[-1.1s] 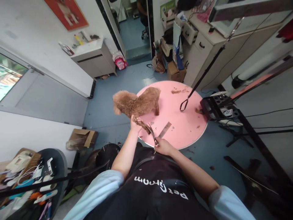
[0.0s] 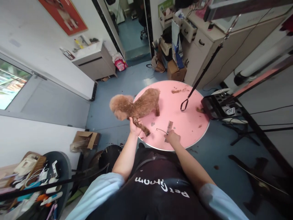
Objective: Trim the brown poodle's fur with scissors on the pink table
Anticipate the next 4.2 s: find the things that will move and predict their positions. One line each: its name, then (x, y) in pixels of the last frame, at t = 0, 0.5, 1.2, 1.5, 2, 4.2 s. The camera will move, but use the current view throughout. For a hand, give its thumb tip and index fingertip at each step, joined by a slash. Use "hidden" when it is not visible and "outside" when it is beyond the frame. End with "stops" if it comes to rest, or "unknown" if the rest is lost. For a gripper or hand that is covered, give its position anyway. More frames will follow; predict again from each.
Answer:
metal grooming scissors: (164, 133) (165, 137) (153, 150) (158, 159) (156, 156) (156, 136)
metal grooming comb: (169, 130) (167, 133) (156, 134) (155, 136) (152, 140) (164, 132)
right hand: (165, 136)/(170, 133) (168, 140)/(168, 141) (156, 141)/(153, 138) (155, 143)/(153, 143) (156, 146)/(153, 144) (164, 144)/(159, 143)

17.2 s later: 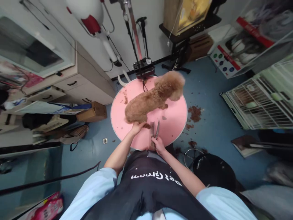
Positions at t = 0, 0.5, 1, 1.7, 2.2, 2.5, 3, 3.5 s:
metal grooming scissors: (157, 133) (162, 132) (161, 133) (154, 136) (155, 140) stops
metal grooming comb: (152, 134) (157, 133) (160, 130) stops
right hand: (152, 138)/(152, 139) (154, 138)/(155, 140) (159, 139)/(159, 139) (161, 146)/(158, 140) (158, 148)/(154, 143) (157, 150)/(152, 145) (155, 151)/(151, 146) (153, 148)/(152, 140)

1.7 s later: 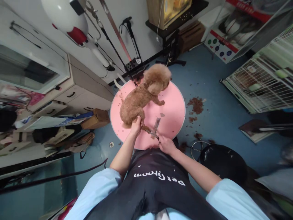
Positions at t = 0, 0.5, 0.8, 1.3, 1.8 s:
left hand: (140, 113)/(140, 121) (136, 113)/(138, 121) (134, 114)/(138, 122) (132, 113)/(138, 121) (135, 111)/(140, 119)
right hand: (161, 143)/(158, 137) (159, 145)/(154, 141) (157, 147)/(152, 143) (156, 149)/(152, 144) (154, 146)/(152, 139)

